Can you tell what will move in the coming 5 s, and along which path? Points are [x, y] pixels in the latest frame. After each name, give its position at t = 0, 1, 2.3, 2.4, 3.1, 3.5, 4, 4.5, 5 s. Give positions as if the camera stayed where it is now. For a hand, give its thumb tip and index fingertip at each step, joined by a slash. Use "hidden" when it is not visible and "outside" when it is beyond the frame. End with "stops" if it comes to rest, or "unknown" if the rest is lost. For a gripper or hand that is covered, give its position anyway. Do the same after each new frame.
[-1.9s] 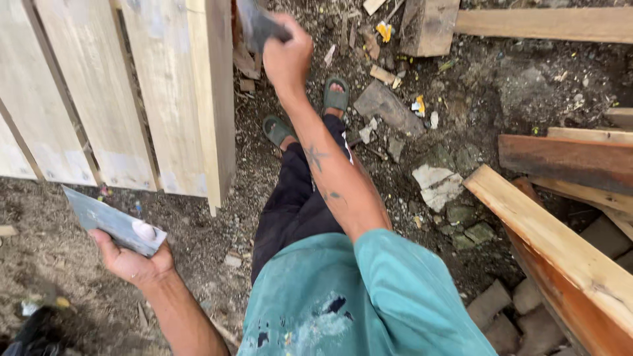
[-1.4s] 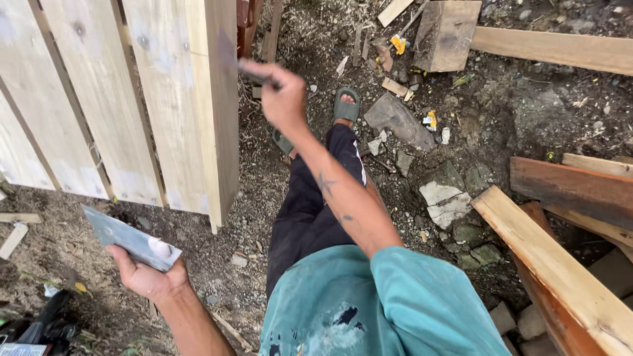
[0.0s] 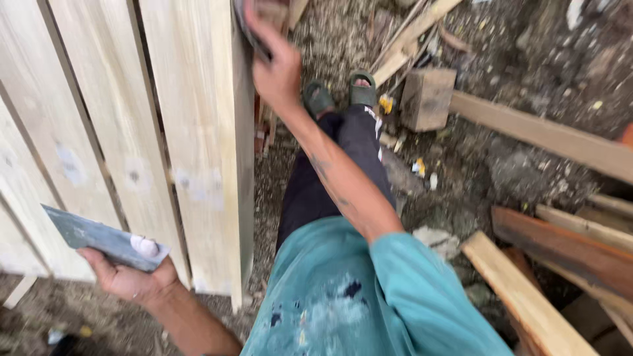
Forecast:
large metal scraper plate with pink putty: [105, 238] [121, 116] [101, 18] [101, 47] [130, 44] [113, 40] outside outside outside
small metal putty scraper: [251, 30] outside outside outside [264, 51] outside [263, 44] outside outside
left hand: [78, 255]/[83, 227] [72, 115]/[78, 89] [50, 40]/[69, 10] [59, 65]/[73, 42] [84, 49]/[93, 26] [77, 38]/[88, 25] outside outside outside
right hand: [266, 49]/[252, 25] outside outside outside [293, 46]/[259, 27] [272, 26]/outside [278, 27]/[248, 2] outside outside

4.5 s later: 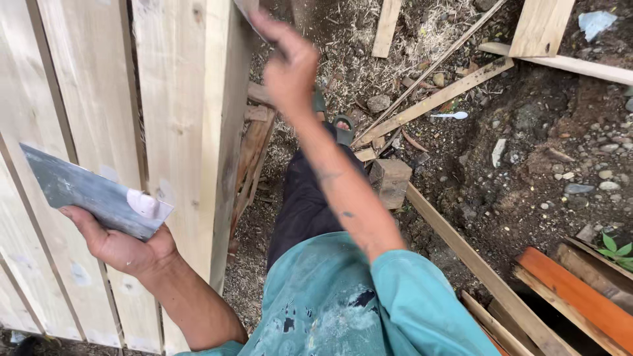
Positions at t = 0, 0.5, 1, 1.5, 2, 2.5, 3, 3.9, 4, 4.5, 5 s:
large metal scraper plate with pink putty: [95, 195] [57, 138] [54, 110] [65, 95] [76, 38] outside outside outside outside outside outside
small metal putty scraper: [253, 22] [266, 83] [261, 89] [255, 49] outside outside outside outside outside outside outside
left hand: [64, 215]/[68, 182] [12, 156]/[19, 119] [2, 123]/[7, 95] [13, 92]/[26, 71] [36, 40]/[46, 23] outside outside outside outside outside unknown
right hand: [276, 63]/[258, 26] [283, 82]/[259, 55] [268, 94]/[250, 65] [275, 75]/[263, 42] outside outside outside outside outside outside outside

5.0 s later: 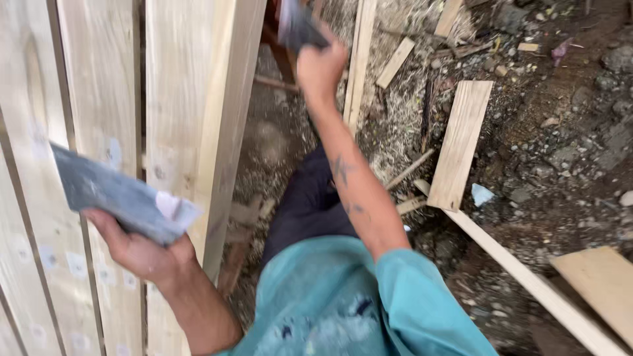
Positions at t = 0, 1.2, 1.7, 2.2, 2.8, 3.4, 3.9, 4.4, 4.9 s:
large metal scraper plate with pink putty: [122, 196] [80, 90] [70, 66] [76, 116] [60, 111] [156, 10] [79, 19] [77, 20] [35, 129]
small metal putty scraper: [300, 26] [276, 62] [307, 14] [276, 36] outside [327, 27] [318, 5] [294, 98] outside
left hand: [85, 224]/[92, 188] [5, 85]/[16, 76] outside/[12, 54] [13, 121]/[36, 115] outside/[18, 103] [85, 36]/[122, 6] [19, 79]/[72, 41] outside/[40, 15] outside/[8, 115]
right hand: [307, 63]/[306, 33] [278, 77]/[265, 37] [314, 41]/[306, 10] [284, 61]/[274, 6] [292, 15]/outside [319, 62]/[318, 32] [289, 4]/outside [316, 73]/[287, 66] [310, 8]/outside

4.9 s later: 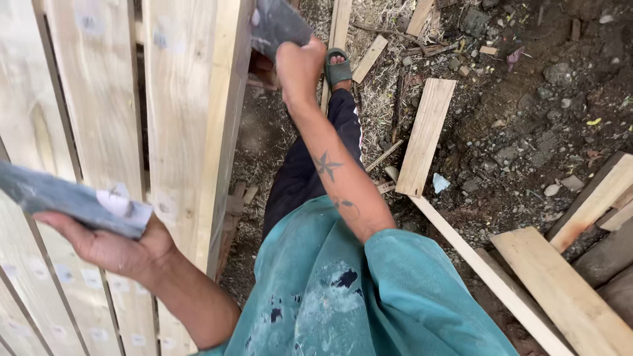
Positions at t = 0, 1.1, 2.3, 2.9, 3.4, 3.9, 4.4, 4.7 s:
large metal scraper plate with pink putty: [69, 201] [88, 169] [66, 119] [67, 127] [134, 216] [145, 209] [127, 193] [139, 203]
small metal putty scraper: [278, 28] [300, 33] outside outside outside [142, 181] outside outside
left hand: [41, 224]/[39, 186] [43, 198]/[42, 152] outside/[32, 97] [13, 136]/[65, 123] [119, 249]/[123, 222] [153, 253]/[148, 213] [163, 236]/[147, 205] [166, 237]/[176, 188]
right hand: [287, 53]/[285, 35] [306, 64]/[299, 39] outside outside outside [151, 170]/[132, 181] outside/[21, 42] [6, 70]/[29, 90]

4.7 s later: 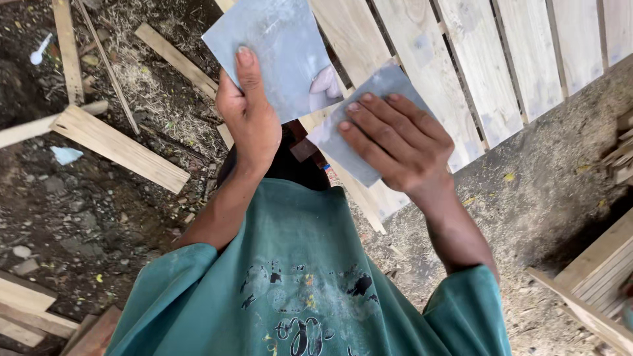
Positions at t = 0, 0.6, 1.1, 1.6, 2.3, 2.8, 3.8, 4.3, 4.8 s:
large metal scraper plate with pink putty: [275, 57] [198, 149] [238, 243] [250, 279] [298, 307] [297, 310] [185, 199] [168, 168] [145, 190]
small metal putty scraper: [371, 124] [361, 125] [340, 100] [342, 94] [366, 125] [370, 126] outside outside outside
left hand: [245, 61]/[265, 76] [167, 164]/[172, 139] [222, 263]/[221, 244] [239, 303]/[237, 283] [291, 328]/[284, 311] [291, 330]/[285, 315] [167, 216]/[172, 206] [149, 180]/[157, 169] [121, 202]/[131, 190]
right hand: [355, 124]/[347, 124] [365, 133]/[354, 132] [345, 105]/[340, 114] [348, 99]/[344, 105] [366, 123]/[361, 129] [362, 130]/[363, 130] outside outside outside

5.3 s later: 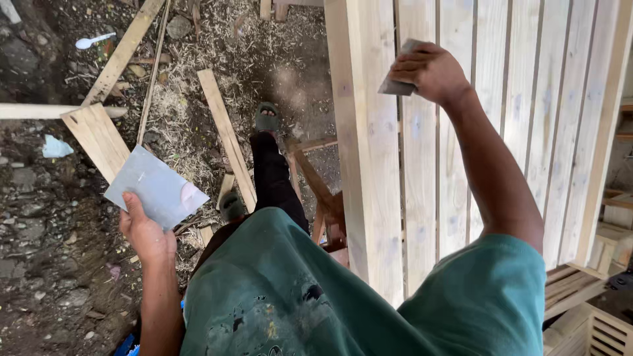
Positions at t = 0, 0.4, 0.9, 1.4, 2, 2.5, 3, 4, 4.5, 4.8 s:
large metal scraper plate with pink putty: [155, 189] [175, 117] [187, 67] [176, 49] outside outside outside outside outside outside
small metal putty scraper: [402, 69] [368, 5] [390, 14] [373, 7] outside outside outside outside outside outside
left hand: [126, 193]/[134, 180] [143, 116]/[151, 114] [156, 53]/[162, 57] [141, 36]/[148, 42] outside outside outside outside outside outside
right hand: [405, 74]/[394, 75] [377, 7]/[364, 14] [388, 11]/[377, 15] [372, 9]/[365, 16] outside outside outside outside outside outside

